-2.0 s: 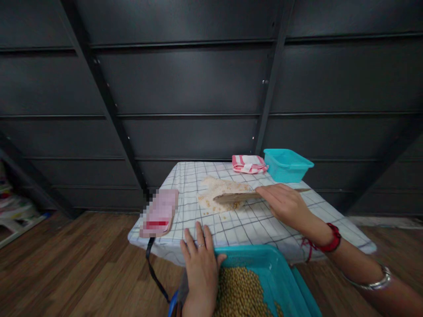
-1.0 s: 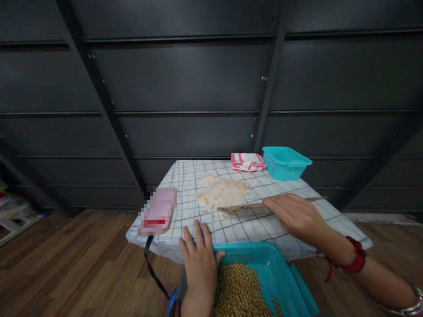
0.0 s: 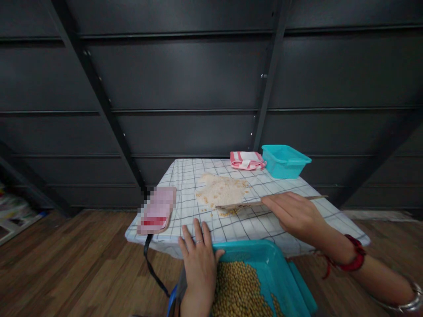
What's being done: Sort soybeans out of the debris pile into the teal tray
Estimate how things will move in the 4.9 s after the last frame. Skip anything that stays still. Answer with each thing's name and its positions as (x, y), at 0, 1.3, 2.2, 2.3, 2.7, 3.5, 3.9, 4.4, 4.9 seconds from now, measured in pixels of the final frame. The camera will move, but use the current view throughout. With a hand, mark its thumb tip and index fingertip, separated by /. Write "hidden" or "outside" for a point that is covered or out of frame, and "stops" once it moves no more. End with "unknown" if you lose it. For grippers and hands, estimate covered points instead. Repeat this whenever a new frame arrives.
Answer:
brown cardboard piece: (260, 203) (265, 210) (266, 214) (265, 209) (264, 214) (270, 216) (272, 221) (274, 220) (279, 221)
left hand: (215, 248)/(204, 223) (215, 248)/(204, 223) (215, 248)/(204, 223) (215, 248)/(204, 223) (215, 248)/(204, 223) (214, 247)/(213, 222) stops
right hand: (281, 205)/(263, 203) (287, 209)/(267, 209) (285, 216)/(269, 217) (280, 212)/(268, 212) (281, 218)/(268, 218) (290, 219)/(275, 221) (294, 223)/(278, 228) (301, 220)/(280, 224) (307, 221)/(286, 228)

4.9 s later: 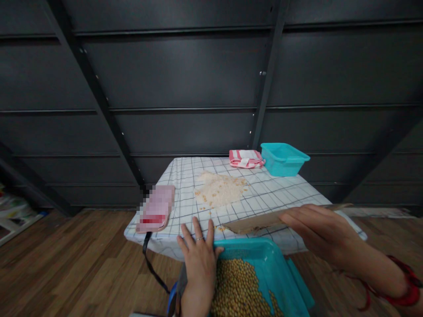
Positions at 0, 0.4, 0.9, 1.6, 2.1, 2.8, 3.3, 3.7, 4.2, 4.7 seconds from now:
brown cardboard piece: (275, 218) (275, 218) (274, 219) (268, 214) (266, 207) (271, 219) (266, 217) (262, 216) (283, 216) (278, 177)
right hand: (303, 218)/(283, 225) (303, 219)/(281, 224) (299, 219)/(283, 227) (286, 215)/(273, 218) (287, 208)/(269, 209) (292, 218)/(278, 224) unknown

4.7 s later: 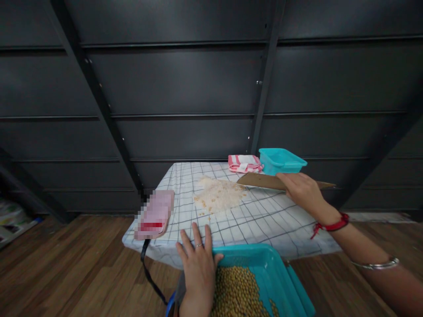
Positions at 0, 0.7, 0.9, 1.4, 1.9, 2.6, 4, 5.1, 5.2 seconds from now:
brown cardboard piece: (276, 182) (230, 197) (232, 198) (231, 198) (230, 200) (237, 203) (241, 204) (243, 210) (245, 211)
right hand: (288, 181)/(276, 177) (237, 192)/(231, 191) (240, 197)/(234, 196) (241, 197)/(234, 195) (238, 200)/(232, 199) (247, 206)/(239, 206) (259, 201)/(244, 203) (263, 209)/(249, 211) (265, 211)/(252, 213)

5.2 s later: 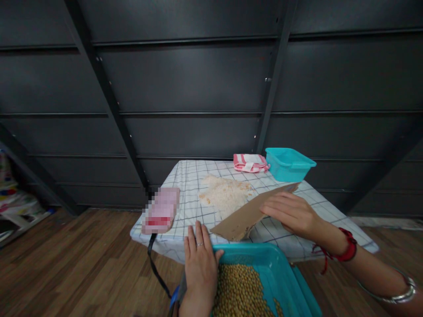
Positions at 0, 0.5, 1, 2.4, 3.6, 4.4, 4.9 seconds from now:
brown cardboard piece: (254, 210) (255, 211) (262, 214) (265, 221) (274, 211) (281, 213) (288, 221)
left hand: (216, 246)/(204, 226) (216, 247)/(204, 226) (215, 246)/(204, 226) (215, 248)/(206, 227) (213, 252)/(204, 230) (214, 255)/(206, 230) (219, 254)/(208, 229)
right hand: (276, 211)/(261, 213) (278, 211)/(263, 213) (291, 211)/(273, 212) (288, 221)/(270, 224) (305, 209)/(283, 209) (314, 211)/(290, 212) (318, 220)/(296, 223)

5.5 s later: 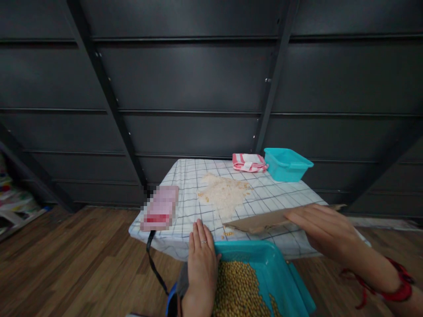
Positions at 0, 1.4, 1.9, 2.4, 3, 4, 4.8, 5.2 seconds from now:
brown cardboard piece: (278, 218) (278, 219) (279, 218) (279, 218) (279, 217) (279, 223) (282, 228) (292, 219)
left hand: (213, 248)/(207, 225) (218, 242)/(207, 220) (220, 242)/(207, 220) (219, 247)/(207, 220) (213, 244)/(207, 221) stops
right hand: (308, 218)/(287, 221) (305, 216)/(285, 220) (305, 217)/(286, 218) (309, 217)/(287, 220) (306, 216)/(285, 219) (306, 223)/(287, 225) (310, 230)/(291, 234) (319, 222)/(300, 224)

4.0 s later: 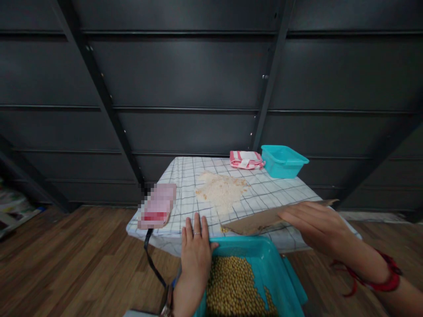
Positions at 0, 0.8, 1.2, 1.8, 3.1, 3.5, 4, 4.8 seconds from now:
brown cardboard piece: (273, 217) (276, 222) (285, 214) (281, 217) (322, 241) (308, 234) (305, 234) (299, 233)
right hand: (299, 217)/(281, 220) (302, 224)/(285, 228) (311, 216)/(293, 218) (301, 218)/(285, 216) (357, 244)/(331, 240) (341, 240)/(318, 236) (336, 236)/(312, 233) (328, 236)/(303, 232)

